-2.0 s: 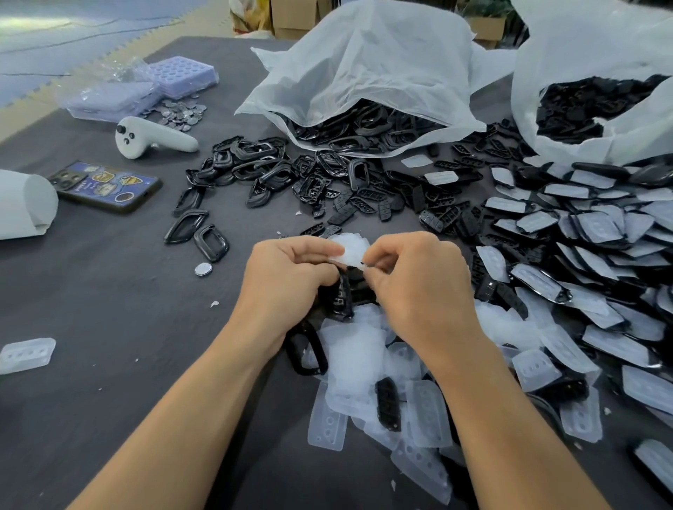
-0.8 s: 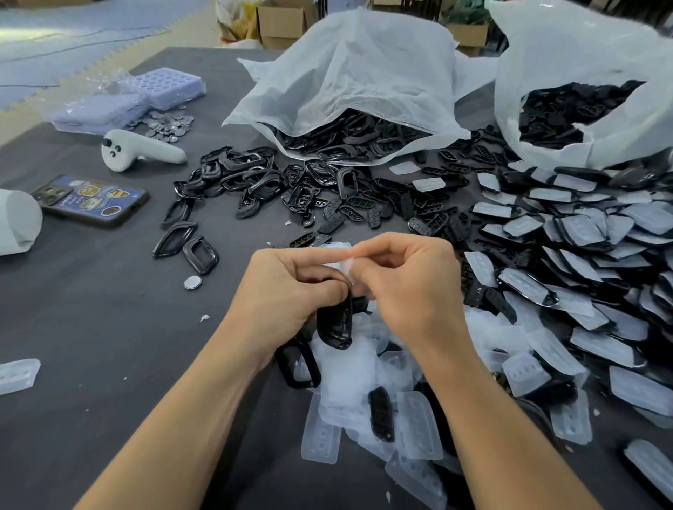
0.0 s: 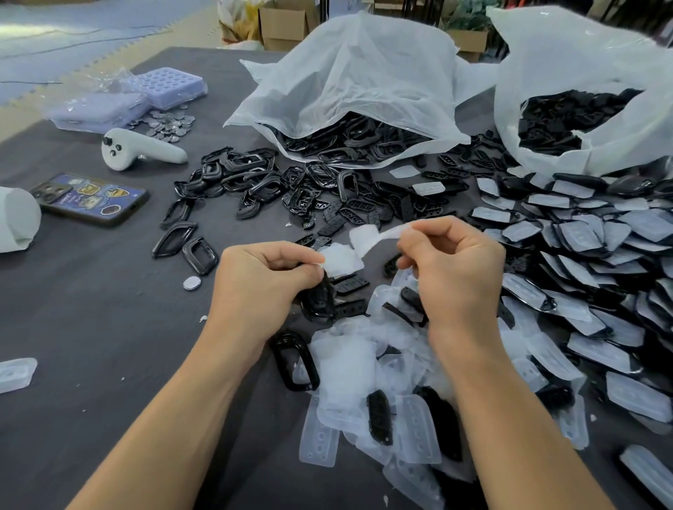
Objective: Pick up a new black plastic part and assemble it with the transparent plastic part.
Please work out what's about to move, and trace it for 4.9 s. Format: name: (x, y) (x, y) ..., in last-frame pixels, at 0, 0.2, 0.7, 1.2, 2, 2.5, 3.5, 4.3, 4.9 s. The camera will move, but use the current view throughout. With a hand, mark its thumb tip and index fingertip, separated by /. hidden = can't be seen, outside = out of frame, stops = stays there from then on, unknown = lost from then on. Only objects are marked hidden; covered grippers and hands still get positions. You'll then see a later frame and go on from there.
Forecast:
black key fob shell: (317, 297) (312, 286) (321, 295) (332, 306) (345, 315) (339, 310) (341, 262) (352, 271) (343, 271)
translucent silicone pad: (393, 232) (387, 262) (368, 239) (361, 243) (362, 259) (355, 267) (349, 273) (353, 272) (342, 271)
left hand: (323, 273)/(324, 258) (317, 265)/(318, 251) (330, 274)/(331, 244) (337, 279)/(344, 253) (346, 286)/(350, 257) (342, 283)/(347, 267) (321, 254)/(331, 246) (339, 272)/(348, 253) (335, 271)/(344, 256)
right hand: (404, 236)/(401, 235) (418, 261)/(399, 223) (363, 242)/(366, 249) (366, 236)/(355, 245) (362, 270)/(373, 256) (344, 267)/(360, 268) (345, 265)/(349, 261) (355, 261)/(358, 266) (349, 262)/(349, 269)

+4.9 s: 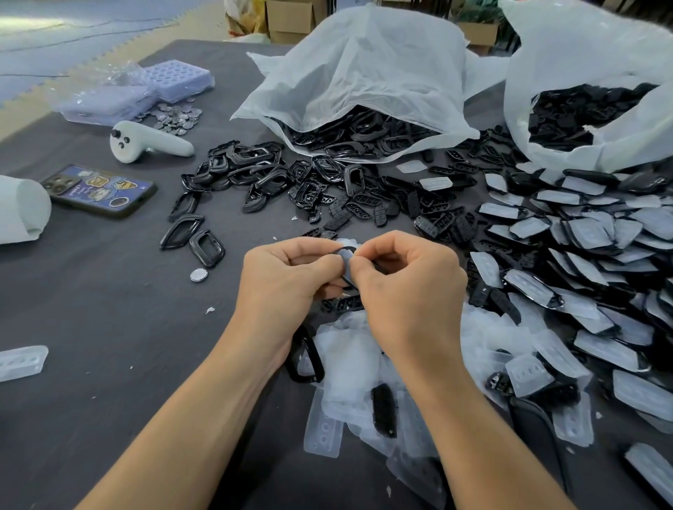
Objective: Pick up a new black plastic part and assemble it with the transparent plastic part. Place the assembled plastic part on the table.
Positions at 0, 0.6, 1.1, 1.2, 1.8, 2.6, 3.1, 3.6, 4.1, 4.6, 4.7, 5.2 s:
black key fob shell: (348, 265) (355, 267) (351, 262) (351, 262) (350, 273) (357, 259) (430, 247) (505, 234) stops
translucent silicone pad: (347, 265) (354, 267) (350, 262) (350, 262) (349, 276) (353, 259) (429, 246) (505, 232) stops
glossy black plastic frame: hidden hidden hidden hidden hidden hidden hidden hidden hidden hidden (349, 196) (362, 217)
small black button insert: hidden hidden hidden hidden hidden hidden (353, 304) (367, 278) (382, 250) (393, 230) (398, 225) (407, 223)
left hand: (340, 265)/(350, 250) (333, 256)/(344, 248) (328, 242)/(336, 242) (333, 252)/(339, 245) (344, 253)/(346, 256) (336, 252)/(347, 244) (302, 197)/(317, 189) (336, 208)/(341, 183) (314, 204)/(326, 190) (309, 171)/(326, 179) (326, 198)/(340, 188) (346, 215)/(354, 207)
right hand: (354, 257)/(354, 263) (359, 261)/(358, 257) (356, 270)/(352, 253) (359, 269)/(356, 253) (353, 262)/(352, 263) (353, 277)/(356, 252) (417, 237)/(438, 209) (362, 280)/(356, 238) (386, 257)/(375, 247) (392, 238)/(393, 227) (391, 246)/(389, 230) (410, 241)/(406, 222)

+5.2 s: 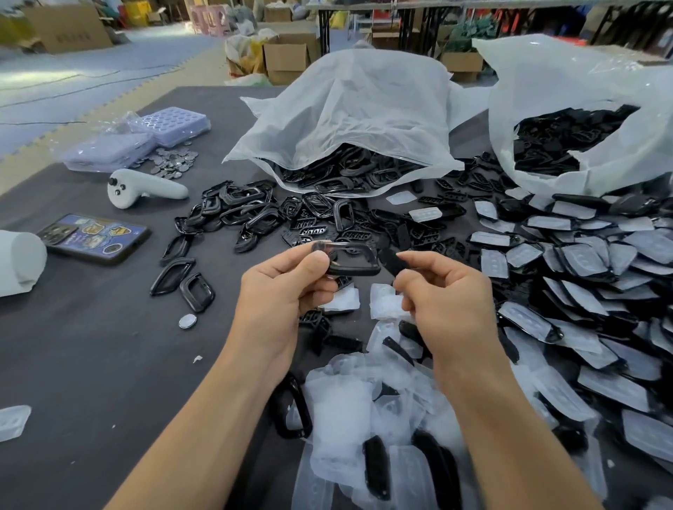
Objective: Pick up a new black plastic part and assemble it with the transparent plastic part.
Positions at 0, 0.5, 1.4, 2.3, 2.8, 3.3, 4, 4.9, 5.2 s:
translucent silicone pad: (387, 302) (387, 302) (387, 302) (387, 302) (387, 302) (380, 287) (387, 281) (397, 279) (374, 306)
translucent silicone pad: (385, 301) (385, 301) (385, 301) (385, 301) (385, 301) (380, 287) (337, 262) (354, 271) (342, 263)
glossy black plastic frame: (346, 259) (354, 284) (357, 273) (381, 283) (314, 274) (318, 280) (314, 278) (324, 276) (344, 295)
small black button insert: (392, 262) (368, 285) (359, 273) (382, 282) (315, 274) (319, 280) (315, 278) (325, 276) (345, 295)
left hand: (330, 258)/(337, 249) (335, 268)/(356, 257) (335, 265)/(349, 258) (330, 304)/(377, 289) (321, 281)/(320, 256) (318, 291)/(323, 257) (324, 280)/(327, 254) (331, 282)/(341, 270) (354, 304)/(359, 299)
right hand: (398, 278)/(391, 261) (378, 283)/(364, 272) (370, 292)/(366, 261) (384, 272)/(382, 288) (377, 289)/(369, 280) (383, 279)/(375, 287) (379, 281)/(388, 277) (406, 280)/(390, 264) (363, 283)/(351, 307)

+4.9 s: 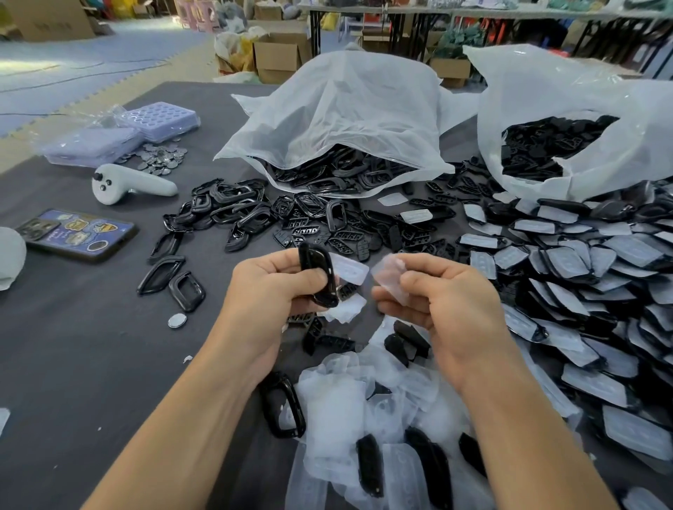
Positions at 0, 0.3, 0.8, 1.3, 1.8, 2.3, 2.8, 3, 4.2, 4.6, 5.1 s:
translucent silicone pad: (390, 278) (368, 304) (357, 308) (373, 289) (368, 287) (362, 298) (367, 295) (370, 295) (357, 301) (354, 289) (357, 288)
translucent silicone pad: (348, 269) (337, 260) (337, 267) (331, 264) stops
glossy black plastic frame: (318, 274) (339, 293) (318, 273) (346, 291) (345, 292) (350, 288) (368, 293) (371, 296) (356, 296) (353, 288) (357, 288)
small black button insert: (319, 274) (340, 293) (319, 273) (348, 289) (347, 290) (351, 282) hidden hidden hidden hidden hidden
left hand: (325, 281)/(335, 269) (348, 302)/(353, 297) (324, 278)/(336, 259) (351, 300)/(372, 275) (351, 301)/(372, 288) (364, 298)/(370, 278) (375, 307)/(390, 285) (367, 323)/(392, 288) (352, 284)/(359, 280) (339, 283)/(346, 272) (351, 298)/(354, 277)
right hand: (398, 279)/(383, 263) (357, 282)/(345, 305) (360, 303)/(353, 297) (378, 283)/(367, 273) (372, 278)/(364, 264) (370, 282)/(367, 286) (366, 274)/(375, 279) (370, 272)/(381, 280) (361, 289)/(358, 276) (353, 297)/(348, 283) (374, 285)/(359, 272)

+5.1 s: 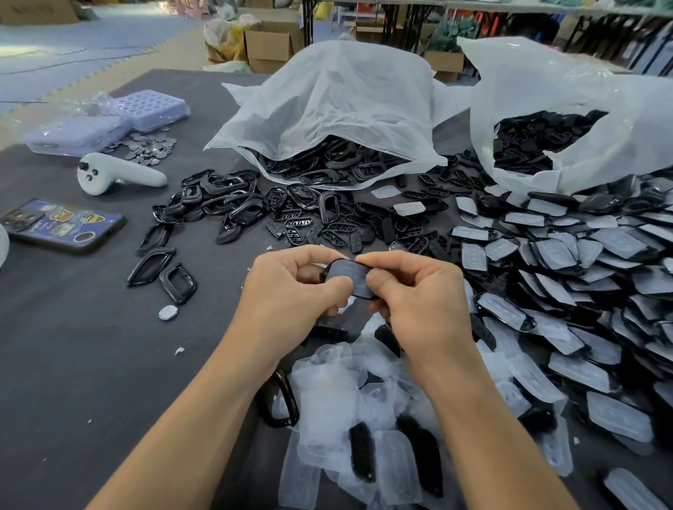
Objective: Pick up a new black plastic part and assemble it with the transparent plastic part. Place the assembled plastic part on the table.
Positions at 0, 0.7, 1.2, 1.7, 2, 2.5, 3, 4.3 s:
translucent silicone pad: (350, 279) (354, 277) (353, 275) (376, 278) (516, 254) stops
glossy black plastic frame: (350, 279) (355, 276) (358, 275) (378, 278) (516, 256) stops
small black button insert: hidden hidden hidden hidden hidden (352, 298) (363, 265) (351, 267)
glossy black plastic frame: (150, 267) (150, 267) (150, 267) (150, 267) (150, 267) (150, 267) (150, 267) (311, 269)
left hand: (344, 289)/(348, 268) (343, 267)/(344, 267) (332, 252)/(344, 261) (311, 247)/(319, 262) (291, 245)/(288, 230) (290, 237)/(299, 242) (262, 256)/(275, 240) (313, 241)/(308, 211)
right hand: (367, 276)/(353, 263) (358, 273)/(358, 256) (358, 282)/(349, 259) (374, 286)/(383, 259) (400, 273)/(424, 230) (352, 301)/(334, 290) (359, 268)/(361, 275) (348, 274)/(346, 277)

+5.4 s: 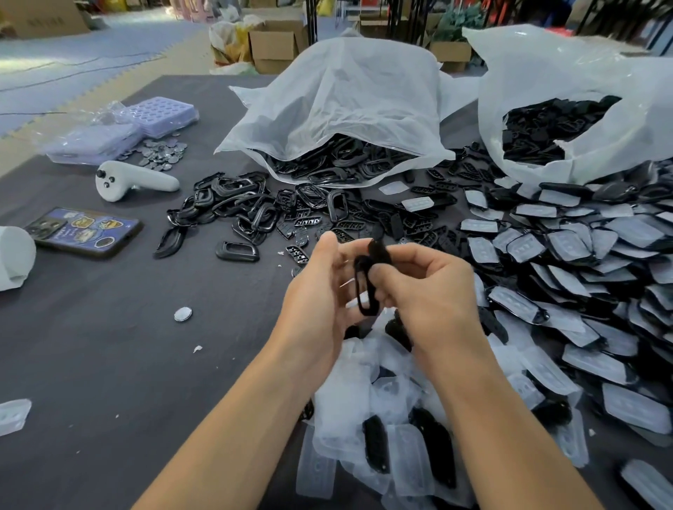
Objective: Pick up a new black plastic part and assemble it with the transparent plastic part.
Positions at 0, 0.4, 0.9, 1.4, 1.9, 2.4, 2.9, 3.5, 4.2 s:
small black button insert: (380, 253) (399, 238) (383, 252) (415, 240) (421, 236) (373, 244) (367, 257) (362, 263) (364, 268)
glossy black plastic frame: (366, 285) (378, 256) (357, 252) (383, 260) (402, 231) (369, 251) (369, 269) (361, 274) (363, 273)
left hand: (328, 234)/(376, 250) (379, 299)/(384, 285) (354, 278)/(370, 265) (355, 271)/(368, 249) (395, 255)/(398, 232) (380, 270)/(371, 251) (364, 266)/(368, 253) (351, 266)/(352, 259) (348, 268)/(353, 260)
right hand: (370, 274)/(367, 260) (381, 254)/(383, 240) (384, 266)/(373, 257) (416, 255)/(420, 236) (417, 253)/(425, 247) (369, 265)/(366, 259) (363, 279)/(358, 275) (361, 275)/(363, 274) (365, 282)/(363, 268)

